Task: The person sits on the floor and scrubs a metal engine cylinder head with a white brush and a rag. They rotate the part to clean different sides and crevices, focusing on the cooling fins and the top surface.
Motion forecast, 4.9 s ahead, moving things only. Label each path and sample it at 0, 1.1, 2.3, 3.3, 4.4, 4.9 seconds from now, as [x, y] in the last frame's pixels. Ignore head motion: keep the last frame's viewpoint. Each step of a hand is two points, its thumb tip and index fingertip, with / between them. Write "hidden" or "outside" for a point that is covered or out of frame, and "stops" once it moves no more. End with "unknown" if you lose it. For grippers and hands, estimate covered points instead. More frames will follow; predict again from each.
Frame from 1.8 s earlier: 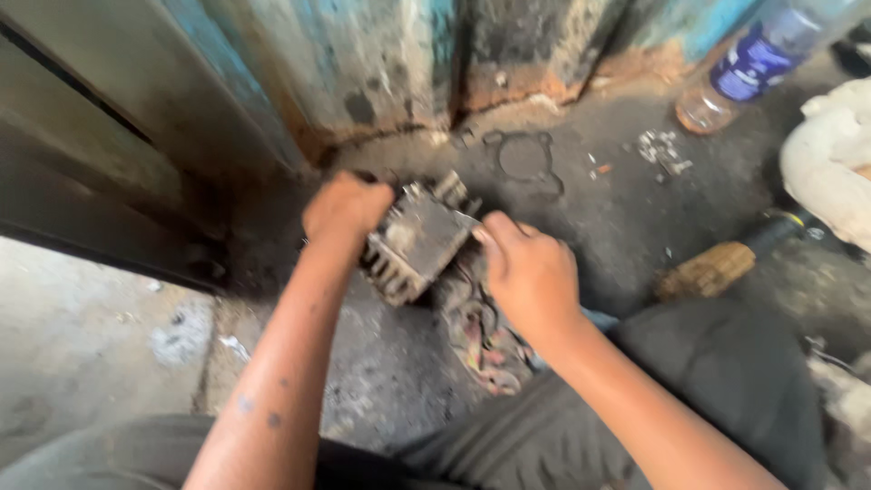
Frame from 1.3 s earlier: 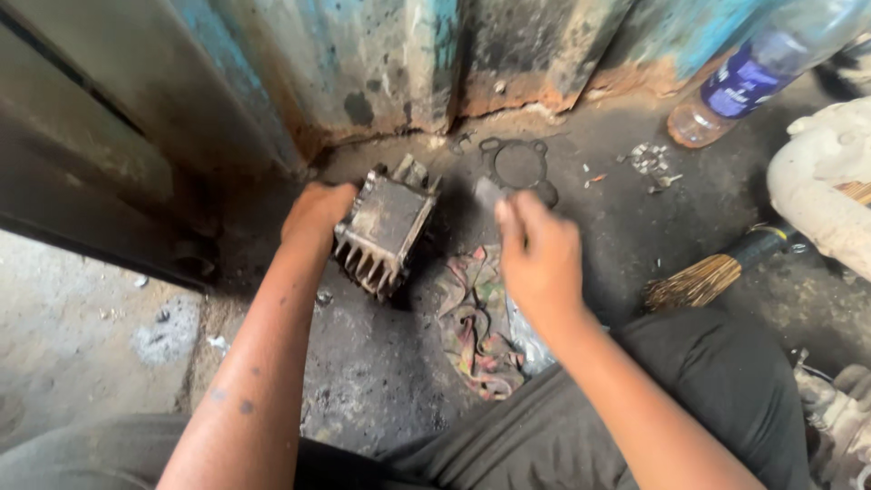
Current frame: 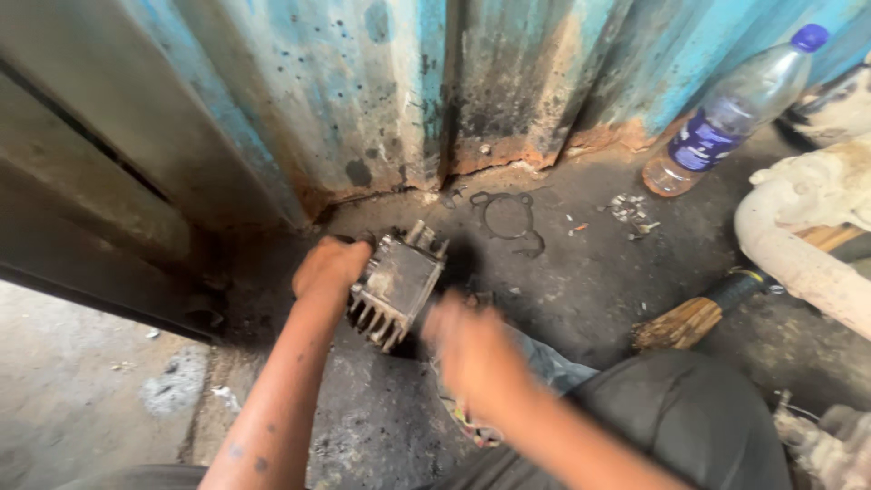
finned metal engine cylinder head: [396, 286] [401, 291] [419, 310] stops
small white scraping tool: [433, 321] [457, 256] [435, 325] [444, 352] [444, 343] [440, 351]
left hand: [363, 247]/[341, 256] [370, 246]/[345, 251] [391, 245]/[361, 257] [387, 258]/[361, 258] [386, 248]/[357, 249] [388, 254]/[359, 258]
right hand: [441, 331]/[433, 334] [468, 267]/[473, 280] [452, 345]/[458, 338] [467, 354]/[473, 349] [460, 344]/[470, 343] [466, 359]/[461, 352]

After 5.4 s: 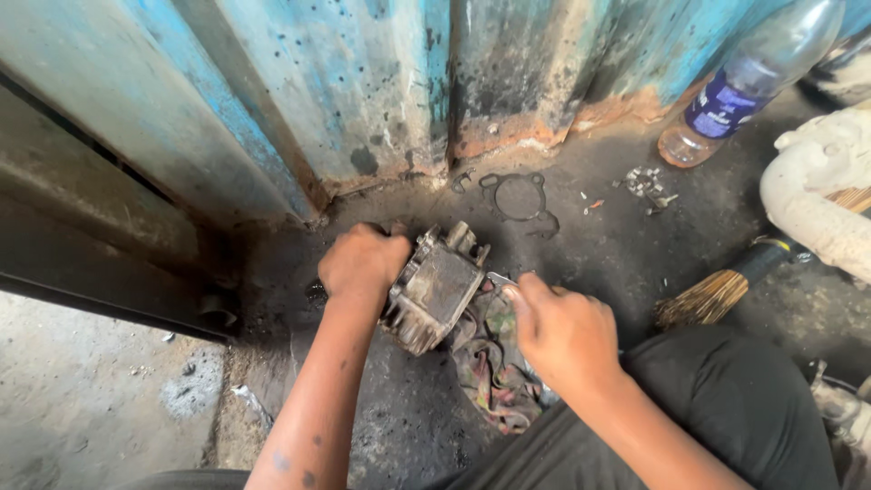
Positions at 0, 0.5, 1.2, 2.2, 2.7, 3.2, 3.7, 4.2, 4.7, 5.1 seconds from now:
finned metal engine cylinder head: [434, 289] [435, 293] [441, 302] [443, 309] [438, 304] [440, 299] [435, 295] [429, 290] stops
small white scraping tool: [501, 283] [489, 282] [484, 302] [451, 350] [477, 300] [482, 291] [503, 319] [486, 345] [524, 362] [580, 370]
right hand: [514, 297]/[528, 296] [501, 296]/[506, 284] [497, 323]/[500, 323] [468, 335]/[497, 347] [477, 313]/[505, 329] [471, 303]/[502, 321] [507, 305]/[503, 327] [506, 375]/[500, 347] [553, 402]/[522, 373] [593, 395]/[574, 385]

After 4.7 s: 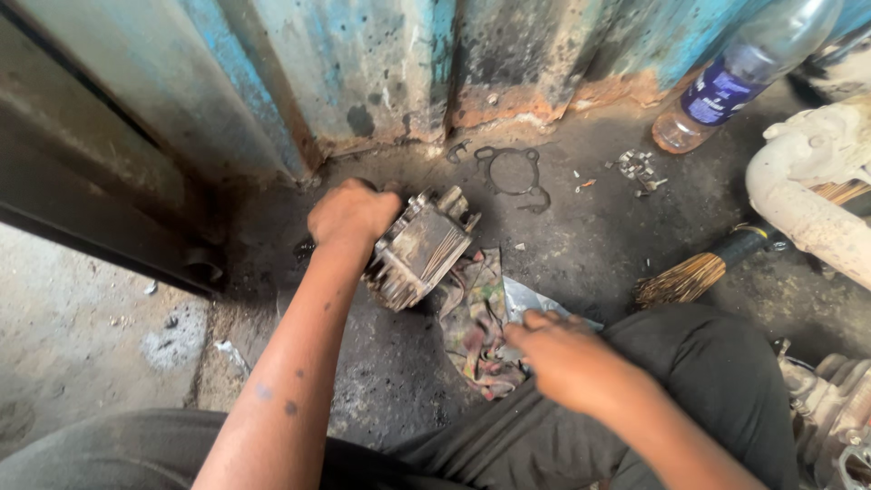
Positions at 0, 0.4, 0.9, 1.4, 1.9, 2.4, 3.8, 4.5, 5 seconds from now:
finned metal engine cylinder head: [419, 249] [416, 252] [421, 255] [433, 266] [442, 277] [425, 235] [423, 251] [420, 250] [416, 254]
small white scraping tool: [512, 327] [567, 336] [649, 349] [579, 323] [493, 290] [494, 291] [428, 251] [435, 249] [438, 252]
left hand: [391, 197]/[358, 200] [393, 191]/[357, 201] [396, 190]/[362, 204] [409, 196]/[376, 214] [435, 212]/[401, 218] [399, 189]/[376, 187] [411, 194]/[377, 198] [413, 192]/[375, 194] [414, 202]/[376, 201]
right hand: [538, 366]/[510, 337] [578, 358]/[560, 349] [663, 342]/[670, 342] [768, 313]/[767, 312] [517, 329]/[492, 285] [505, 324]/[498, 282] [443, 286]/[435, 263] [440, 282]/[432, 260] [446, 283]/[446, 267]

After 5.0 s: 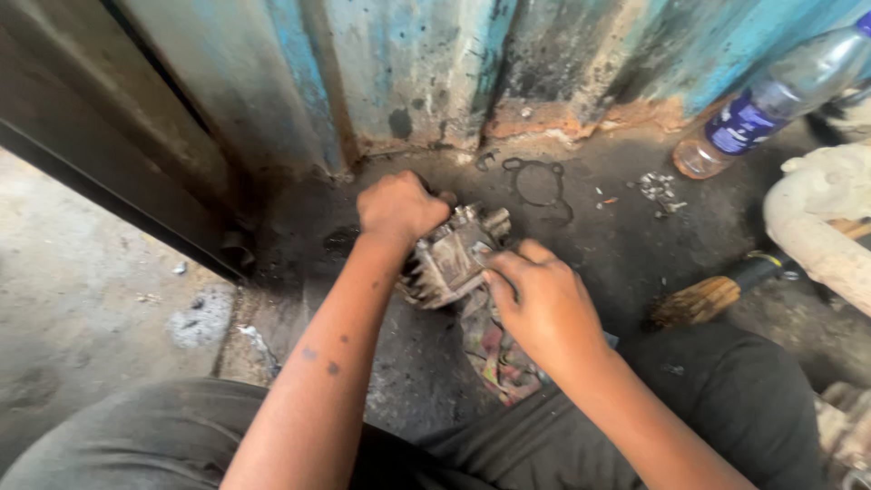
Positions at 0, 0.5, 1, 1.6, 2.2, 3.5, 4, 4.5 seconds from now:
small white scraping tool: [486, 253] [489, 279] [499, 266] [490, 277] [499, 280] [488, 283] [484, 284] [459, 288]
right hand: [493, 283]/[492, 269] [500, 305]/[492, 287] [507, 295]/[503, 278] [501, 313]/[494, 293] [506, 317]/[501, 304] [488, 307]/[484, 285] [486, 315]/[482, 296] [463, 314]/[462, 297]

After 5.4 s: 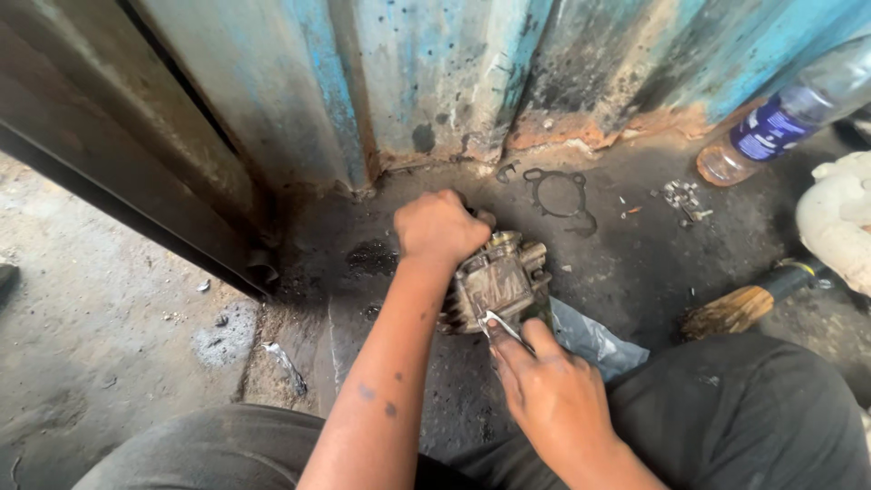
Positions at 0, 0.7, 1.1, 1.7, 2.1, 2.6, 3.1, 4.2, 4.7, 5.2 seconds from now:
small white scraping tool: [501, 325] [499, 308] [497, 295] [495, 300] [495, 328] [493, 311] [496, 264] [523, 304] [547, 275] [531, 269]
right hand: [498, 355]/[490, 321] [496, 339]/[492, 320] [496, 334]/[493, 314] [488, 329]/[481, 298] [487, 346]/[479, 316] [485, 338]/[480, 315] [491, 306]/[486, 288] [527, 335]/[506, 311] [573, 289]/[520, 283] [563, 286]/[528, 286]

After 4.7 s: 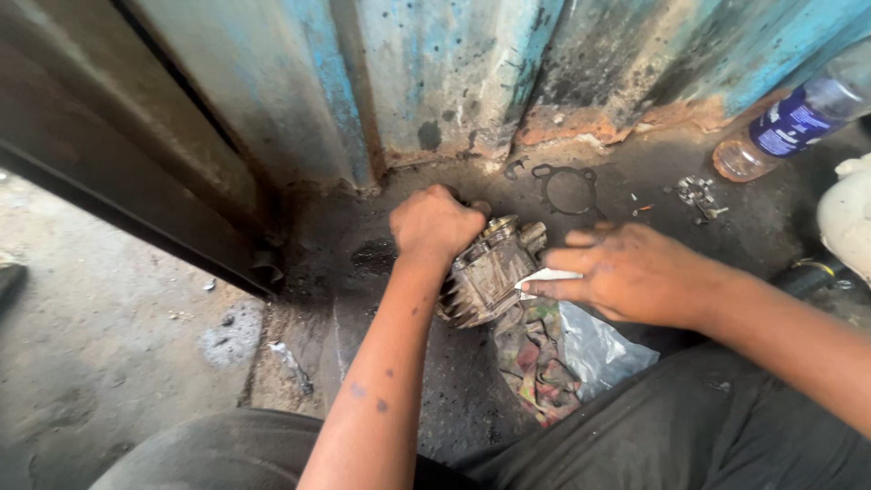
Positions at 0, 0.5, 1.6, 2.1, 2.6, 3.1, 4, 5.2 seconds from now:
small white scraping tool: [547, 278] [530, 271] [490, 294] [488, 298] [528, 280] [536, 282] [517, 256] [522, 277]
right hand: [574, 293]/[518, 286] [563, 290]/[527, 289] [530, 310]/[492, 307] [522, 315]/[487, 312] [547, 309]/[519, 289] [554, 296]/[539, 280] [560, 282]/[532, 256] [550, 295]/[524, 267]

